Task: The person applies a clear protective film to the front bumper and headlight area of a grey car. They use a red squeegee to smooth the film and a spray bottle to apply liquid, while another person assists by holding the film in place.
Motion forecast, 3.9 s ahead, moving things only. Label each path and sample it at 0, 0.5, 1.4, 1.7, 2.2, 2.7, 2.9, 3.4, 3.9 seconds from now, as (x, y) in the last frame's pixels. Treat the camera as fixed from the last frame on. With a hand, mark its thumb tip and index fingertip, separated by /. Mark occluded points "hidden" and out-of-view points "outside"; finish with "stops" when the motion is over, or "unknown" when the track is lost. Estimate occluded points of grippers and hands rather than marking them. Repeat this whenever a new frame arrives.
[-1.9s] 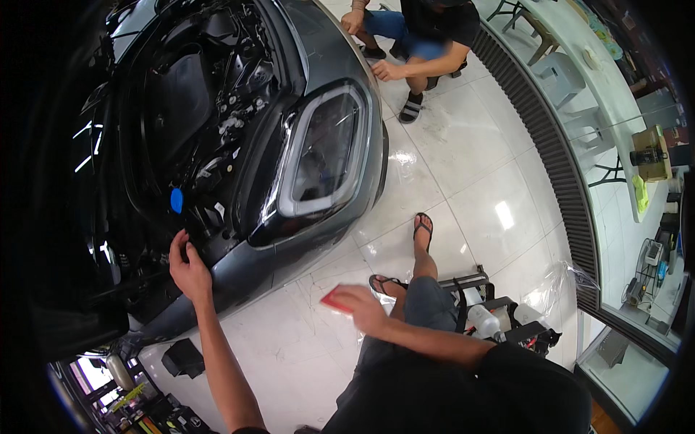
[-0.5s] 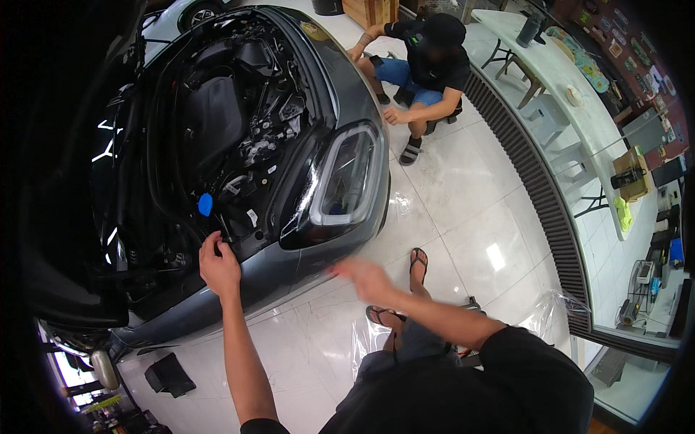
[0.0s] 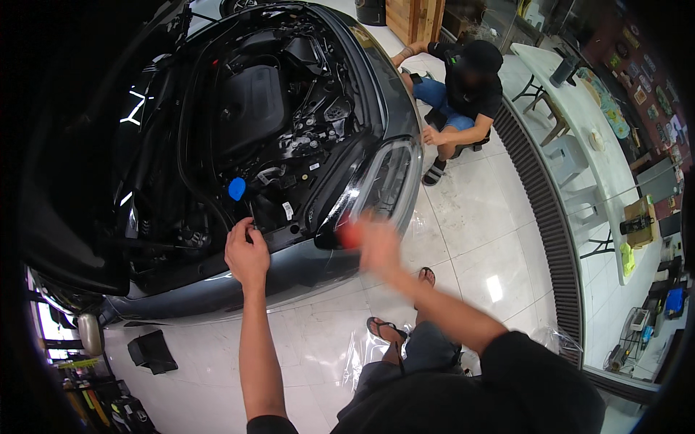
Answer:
red squeegee: (349, 233) (357, 214) (326, 337) (368, 254) (365, 232) (351, 283) (384, 320) (406, 242) (387, 288)
right hand: (366, 248)/(352, 236) (367, 214)/(353, 202) (350, 324)/(339, 318) (392, 228)/(386, 215) (392, 220)/(386, 203) (354, 282)/(334, 268) (376, 315)/(361, 305) (388, 241)/(391, 225) (372, 290)/(358, 275)

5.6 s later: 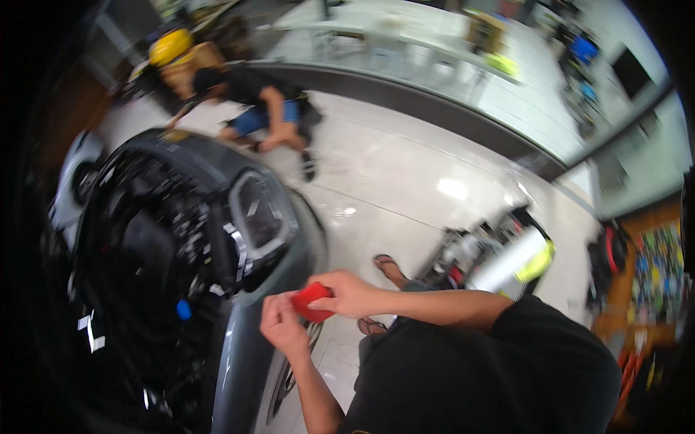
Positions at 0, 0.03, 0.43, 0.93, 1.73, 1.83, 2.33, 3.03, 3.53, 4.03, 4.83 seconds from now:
red squeegee: (312, 302) (311, 307) (427, 286) (518, 290) (526, 261) stops
spray bottle with black trigger: hidden hidden (519, 190) (519, 190) (519, 190) (519, 190) (519, 190) (538, 164) (424, 153) (390, 209) (351, 182)
left hand: (277, 297)/(288, 297) (280, 299)/(291, 299) (381, 330)/(379, 337) (340, 360)/(330, 350) (385, 308)/(378, 304) (370, 324)/(367, 323) (330, 327)/(324, 322) (397, 287)/(389, 278) (336, 275)/(338, 268) (381, 328)/(381, 318) (433, 316)/(440, 308)
right hand: (311, 306)/(311, 296) (311, 310)/(311, 301) (426, 288)/(428, 278) (522, 287)/(526, 285) (518, 234)/(517, 233) (527, 241)/(526, 239) (538, 202)/(538, 188) (543, 146)/(538, 149) (414, 142)/(395, 130) (423, 224)/(411, 228) (302, 195)/(285, 194)

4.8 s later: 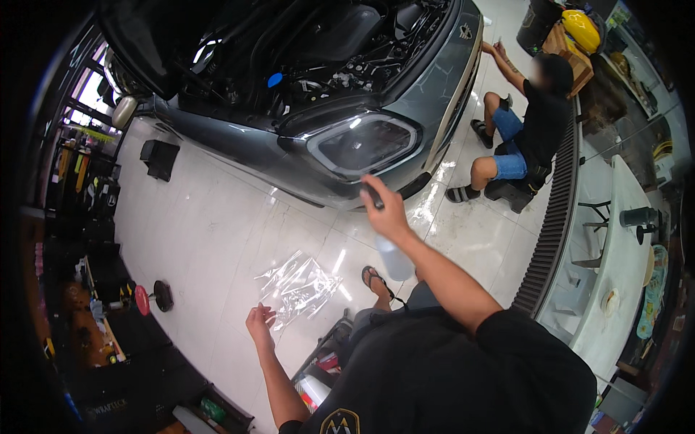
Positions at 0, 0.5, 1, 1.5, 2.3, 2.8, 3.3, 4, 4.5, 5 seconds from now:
spray bottle with black trigger: (391, 247) (446, 230) (407, 240) (433, 188) (356, 323) (337, 370) stops
protective film sheet with white backing: (315, 391) (315, 391) (315, 391) (315, 391) (315, 391) (315, 391) (329, 396) (322, 417) (356, 348) (389, 359)
left hand: (259, 305)/(266, 312) (301, 335)/(309, 338) (324, 354)/(331, 352) (332, 375)/(339, 372) (390, 389)/(383, 389) (385, 416)/(380, 413) (341, 398)/(318, 400) (335, 430)/(322, 428) outside/(320, 433) (355, 421)/(347, 416)
right hand: (364, 196)/(366, 178) (421, 180)/(420, 170) (361, 199)/(357, 186) (380, 136)/(373, 124) (355, 322)/(334, 319) (337, 370)/(321, 370) (343, 377)/(331, 375) (300, 424)/(288, 413) (315, 362)/(318, 349) (360, 398)/(360, 380)

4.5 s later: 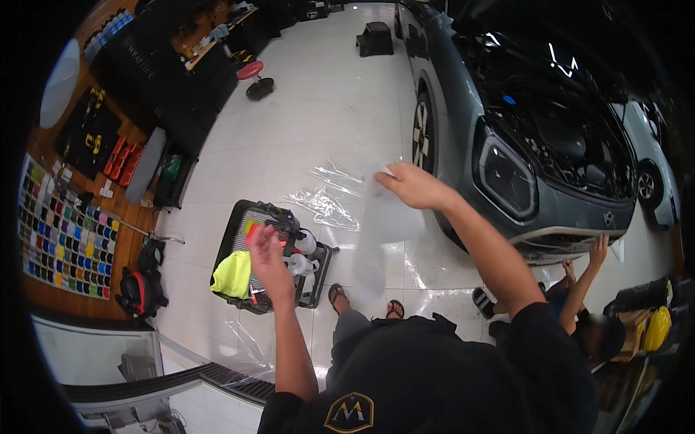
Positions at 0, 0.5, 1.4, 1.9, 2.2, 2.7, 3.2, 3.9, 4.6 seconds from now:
protective film sheet with white backing: (386, 222) (414, 243) (451, 191) (494, 224) (511, 235) (461, 217) (347, 265) (344, 222) (343, 238)
left hand: (272, 238)/(264, 224) (335, 231)/(331, 225) (325, 236)/(309, 222) (387, 226)/(373, 206) (418, 242)/(398, 202) (327, 212)/(332, 221) (311, 263)/(301, 242) (293, 254)/(293, 252) (328, 261)/(310, 235)
right hand: (378, 178)/(379, 183) (368, 224)/(381, 221) (545, 86)/(520, 81) (561, 145)/(540, 136) (558, 169)/(541, 162) (568, 185)/(561, 183) (378, 194)/(376, 200) (386, 115)/(394, 104) (369, 237)/(356, 229)

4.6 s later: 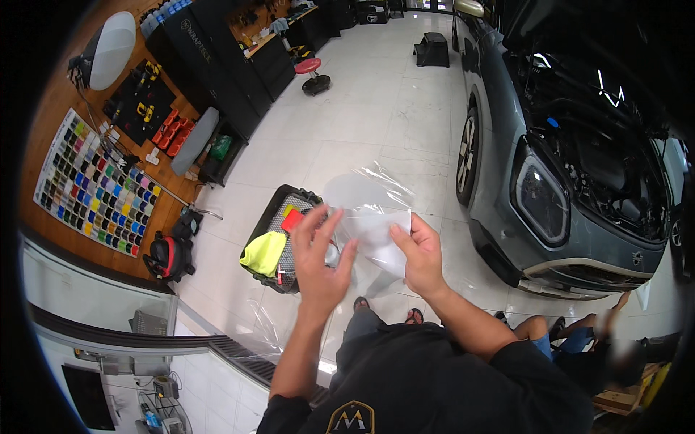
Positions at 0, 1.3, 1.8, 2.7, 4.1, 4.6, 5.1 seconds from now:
protective film sheet with white backing: (369, 222) (291, 283) (282, 292) (280, 289) (306, 326) (321, 313) (346, 257)
left hand: (353, 242)/(340, 215) (291, 258)/(285, 234) (294, 265)/(291, 256) (287, 263)/(277, 256) (302, 309)/(297, 307) (316, 297)/(309, 294) (350, 240)/(356, 236)
right hand: (393, 227)/(384, 218) (304, 264)/(306, 258) (305, 263)/(309, 265) (297, 275)/(301, 276) (308, 312)/(314, 316) (329, 320)/(335, 325) (345, 239)/(342, 242)

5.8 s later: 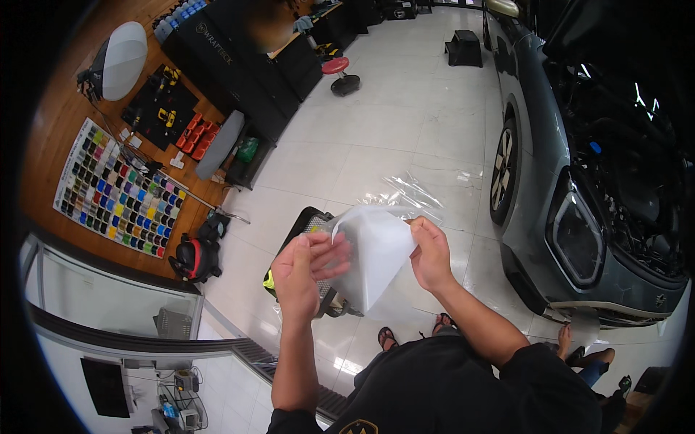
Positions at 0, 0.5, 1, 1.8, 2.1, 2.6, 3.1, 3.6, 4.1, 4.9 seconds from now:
protective film sheet with white backing: (372, 252) (370, 267) (372, 261) (361, 271) (373, 276) (368, 260) (376, 283) (373, 278) (375, 265) (375, 287)
left hand: (303, 237)/(327, 237) (337, 249)/(356, 244) (297, 247)/(322, 247) (328, 265)/(342, 267) (343, 266)/(349, 268) (306, 252)/(326, 260) (344, 252)/(345, 237) (348, 230)/(350, 239) (328, 234)/(344, 236) (352, 241)/(352, 225)
right hand: (411, 229)/(409, 237) (369, 235)/(379, 215) (396, 215)/(395, 219) (359, 241)/(356, 225) (370, 230)/(367, 228) (395, 200)/(392, 209) (367, 224)/(369, 225) (363, 228)/(361, 227) (402, 204)/(398, 218) (362, 248)/(363, 247)

